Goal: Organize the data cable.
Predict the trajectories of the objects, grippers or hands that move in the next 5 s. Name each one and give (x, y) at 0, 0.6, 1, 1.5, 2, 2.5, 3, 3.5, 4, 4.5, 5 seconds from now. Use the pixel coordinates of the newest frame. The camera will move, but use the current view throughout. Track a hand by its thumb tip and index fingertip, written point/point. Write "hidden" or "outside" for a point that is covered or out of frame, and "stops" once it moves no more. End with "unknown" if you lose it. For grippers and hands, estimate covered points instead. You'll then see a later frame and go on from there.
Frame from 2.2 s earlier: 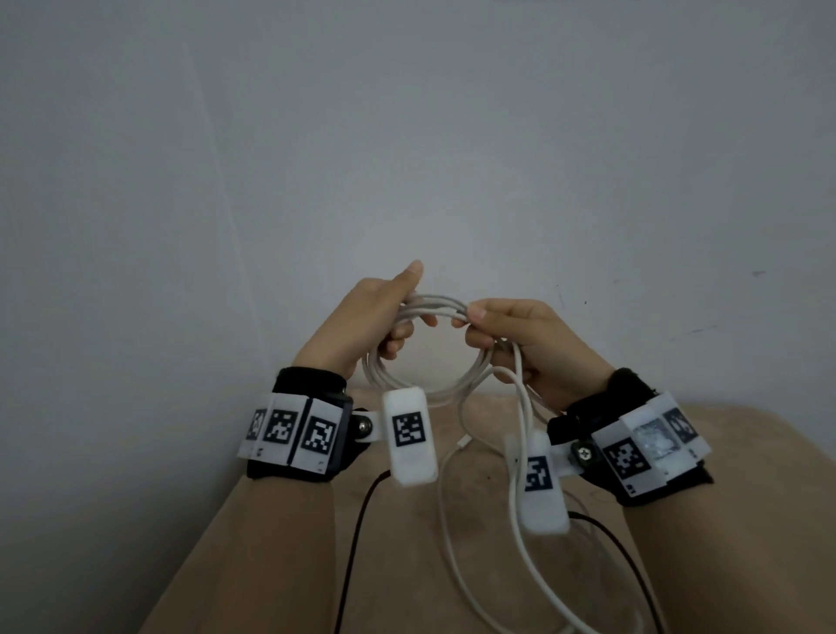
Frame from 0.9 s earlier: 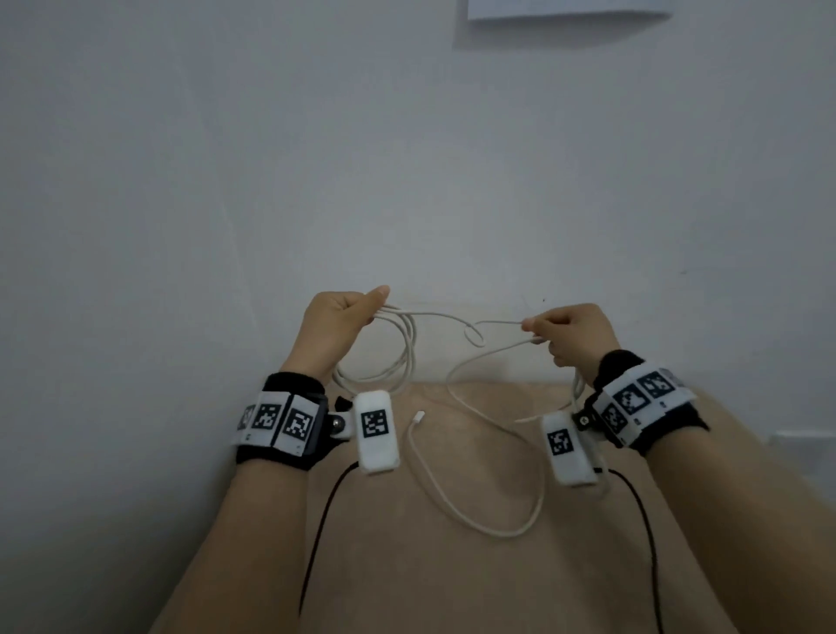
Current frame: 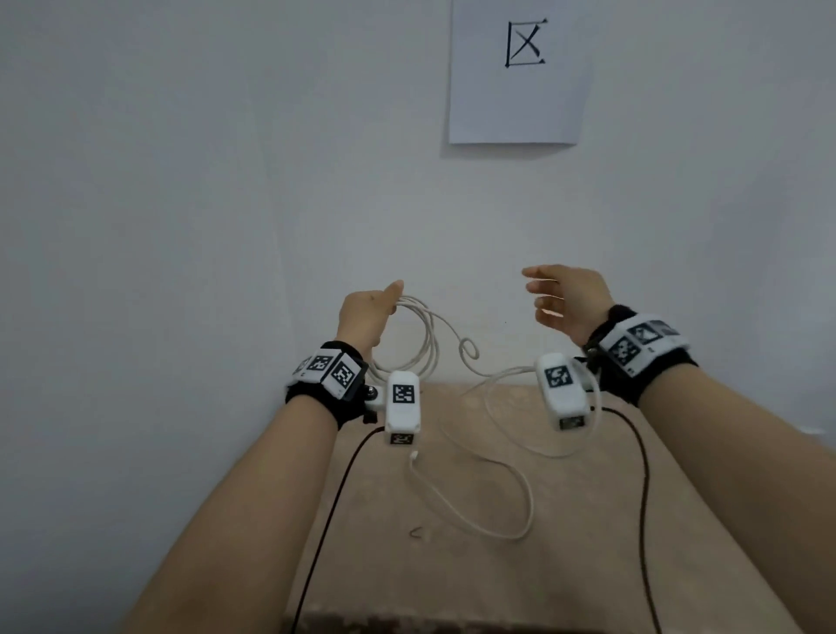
white data cable: (431, 342) (422, 336) (423, 355) (418, 339) (394, 341) (380, 336) (404, 350) (418, 358) (421, 369) (429, 365) (436, 358)
left hand: (399, 281)/(384, 311) (392, 257)/(369, 288) (392, 292)/(382, 320) (379, 276)/(368, 306) (365, 284)/(341, 319) (354, 281)/(327, 313) (400, 289)/(383, 316) (409, 304)/(384, 337) (418, 334)/(402, 355) (430, 335)/(429, 342) (439, 309)/(416, 332)
right hand: (542, 270)/(524, 275) (515, 311)/(520, 324) (479, 295)/(471, 312) (435, 341)/(438, 353) (460, 315)/(479, 334) (482, 322)/(500, 353) (390, 350)/(401, 318) (429, 339)/(451, 340) (423, 336)/(438, 344) (428, 327)/(437, 340) (437, 329)/(438, 340)

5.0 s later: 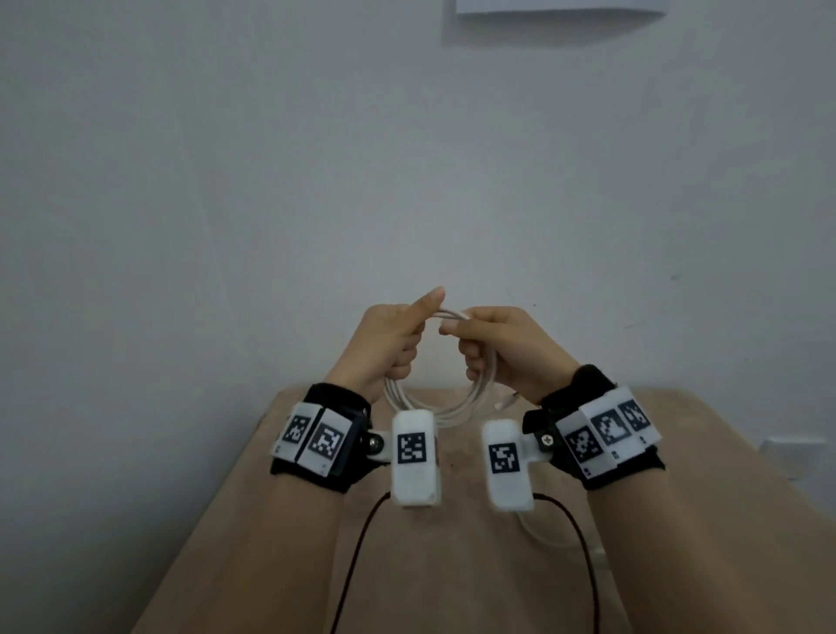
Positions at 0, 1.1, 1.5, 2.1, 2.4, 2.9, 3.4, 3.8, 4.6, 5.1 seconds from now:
white data cable: (441, 369) (443, 377) (444, 403) (430, 358) (435, 351) (438, 355) (445, 363) (451, 411) (422, 359) (402, 347)
left hand: (444, 289)/(409, 329) (428, 309)/(416, 353) (465, 338)/(446, 373) (401, 290)/(382, 329) (404, 286)/(389, 327) (406, 286)/(393, 327) (413, 294)/(411, 337) (446, 322)/(443, 393) (404, 293)/(378, 333) (343, 287)/(325, 327)
right hand: (441, 322)/(443, 338) (463, 337)/(461, 350) (450, 359)/(453, 372) (470, 318)/(454, 330) (467, 304)/(446, 297) (461, 316)/(442, 303) (465, 319)/(444, 310) (441, 361)/(422, 361) (477, 372)/(465, 357) (519, 310)/(508, 326)

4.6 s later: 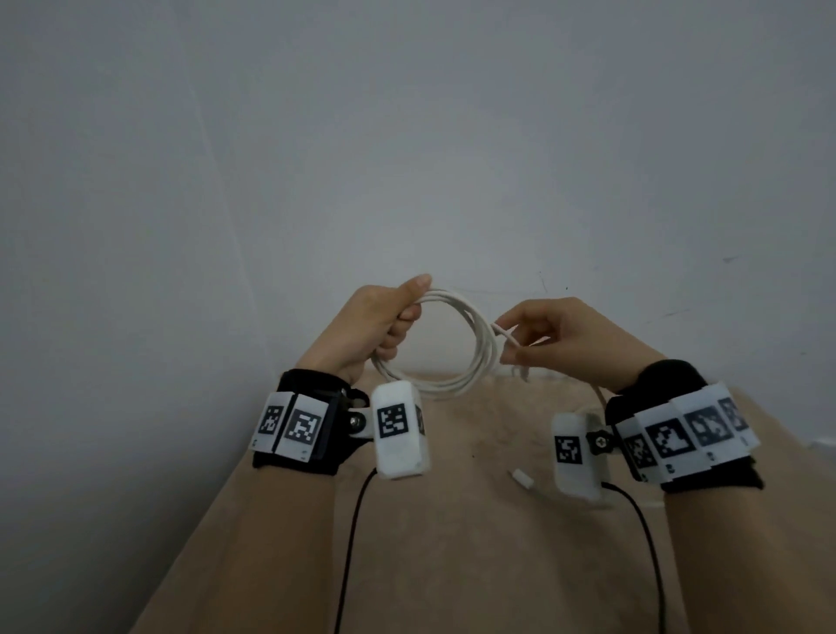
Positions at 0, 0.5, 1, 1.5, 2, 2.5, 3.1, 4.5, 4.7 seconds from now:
white data cable: (447, 341) (425, 328) (395, 300) (446, 322) (452, 329) (455, 315) (490, 345) (493, 350) (476, 338)
left hand: (428, 270)/(400, 311) (364, 263)/(344, 304) (305, 238)/(293, 287) (385, 261)/(371, 300) (398, 268)/(383, 306) (395, 259)/(383, 300) (489, 300)/(448, 330) (493, 327)/(474, 353) (450, 296)/(438, 333)
right hand: (505, 357)/(493, 341) (553, 292)/(540, 309) (611, 295)/(607, 320) (569, 288)/(563, 299) (489, 367)/(475, 365) (511, 291)/(492, 291) (509, 268)/(494, 268) (574, 274)/(567, 281) (555, 269)/(543, 275)

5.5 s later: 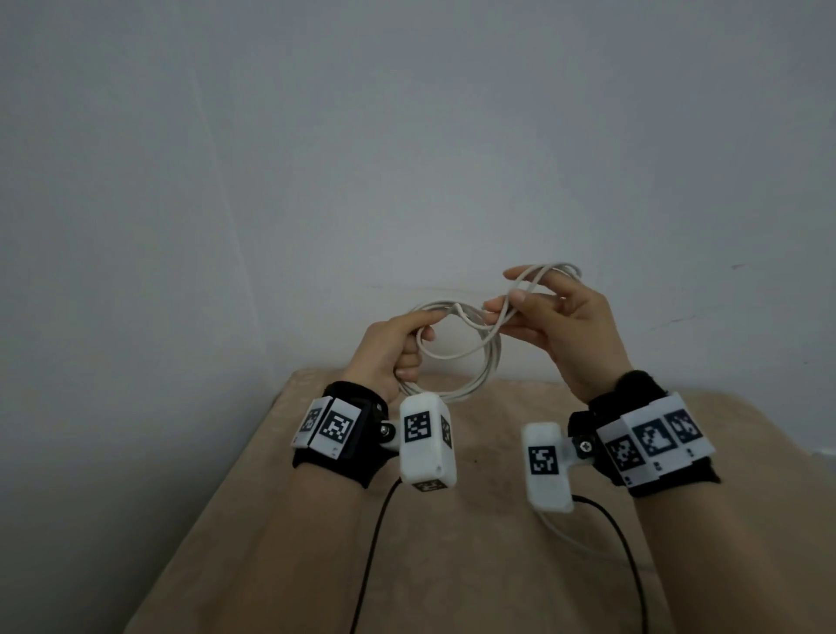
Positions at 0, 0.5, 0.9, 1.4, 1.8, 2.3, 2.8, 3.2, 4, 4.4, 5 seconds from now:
white data cable: (475, 342) (504, 354) (513, 361) (422, 313) (382, 309) (408, 305) (400, 314) (445, 320) (452, 314) (444, 305) (469, 323)
left hand: (443, 314)/(431, 336) (476, 322)/(478, 332) (506, 330)/(486, 350) (368, 272)/(383, 292) (311, 254)/(328, 275) (348, 260)/(362, 286) (343, 269)/(357, 290) (409, 273)/(425, 293) (416, 264)/(436, 274) (398, 256)/(417, 262) (436, 308)/(458, 314)
right hand: (516, 293)/(507, 275) (497, 295)/(498, 288) (547, 274)/(543, 273) (508, 323)/(494, 363) (511, 320)/(499, 332) (485, 359)/(492, 366) (516, 355)/(515, 366) (501, 307)/(479, 296) (490, 287)/(477, 266) (494, 293)/(475, 285) (511, 294)/(487, 302)

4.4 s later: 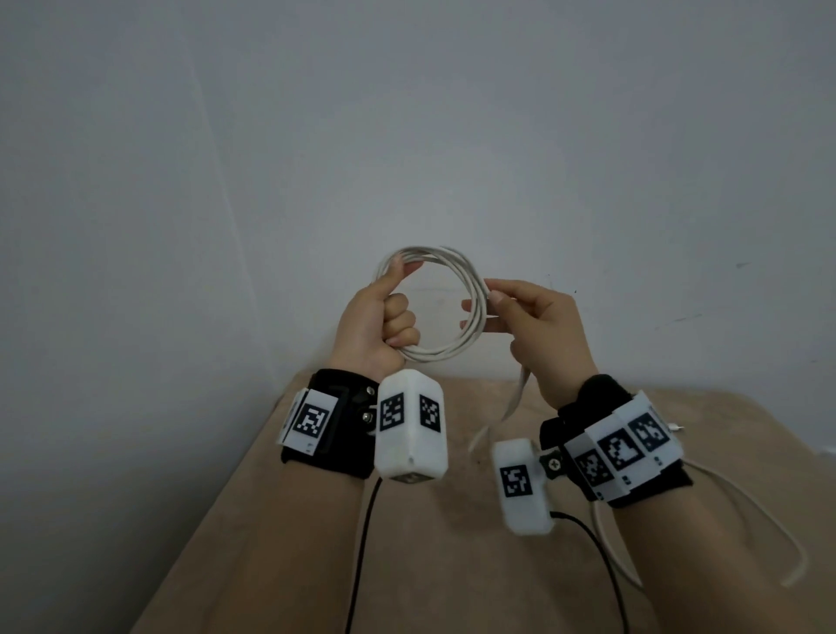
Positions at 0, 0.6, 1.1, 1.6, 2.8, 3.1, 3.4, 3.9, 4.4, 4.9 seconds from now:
white data cable: (447, 306) (472, 323) (484, 313) (486, 323) (432, 348) (410, 335) (429, 339) (417, 345) (398, 339) (394, 337)
left hand: (400, 257)/(419, 263) (438, 309)/(461, 314) (422, 292)/(467, 300) (423, 316)/(448, 315) (419, 274)/(363, 304) (370, 271)/(342, 299) (387, 269)/(364, 300) (371, 273)/(352, 303) (343, 278)/(327, 305) (342, 280)/(328, 312)
right hand: (496, 293)/(477, 285) (513, 295)/(489, 302) (531, 285)/(508, 289) (527, 285)/(502, 295) (491, 343)/(490, 345) (602, 336)/(596, 342) (578, 349)/(573, 350) (450, 408)/(466, 447) (496, 363)/(511, 347) (501, 342)/(532, 346)

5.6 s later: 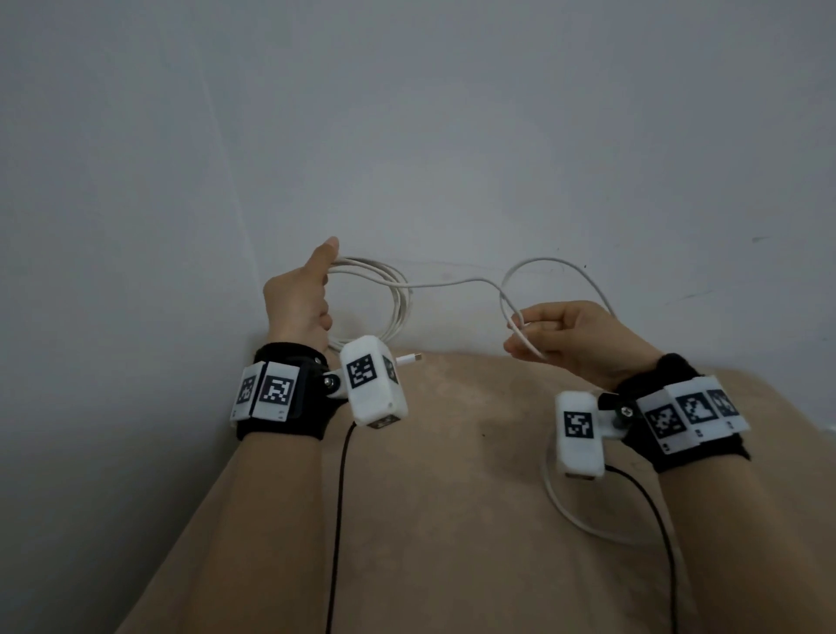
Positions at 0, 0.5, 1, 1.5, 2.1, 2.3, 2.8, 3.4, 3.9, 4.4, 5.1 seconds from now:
white data cable: (400, 298) (431, 306) (444, 299) (458, 302) (295, 287) (278, 295) (323, 310) (318, 308) (277, 318) (392, 324) (468, 343)
left hand: (338, 239)/(330, 272) (378, 240)/(364, 270) (389, 239)/(373, 267) (379, 233)/(366, 272) (188, 215)/(193, 268) (173, 232)/(166, 287) (225, 229)/(205, 287) (232, 214)/(211, 277) (190, 237)/(166, 295) (347, 254)/(329, 306) (447, 270)/(418, 307)
right hand: (521, 341)/(511, 332) (509, 313)/(495, 303) (548, 270)/(534, 267) (557, 294)/(543, 290) (745, 320)/(728, 342) (769, 291)/(800, 282) (674, 346)/(660, 356) (466, 387)/(472, 414) (607, 295)/(608, 350) (395, 331)/(437, 281) (494, 289)/(468, 314)

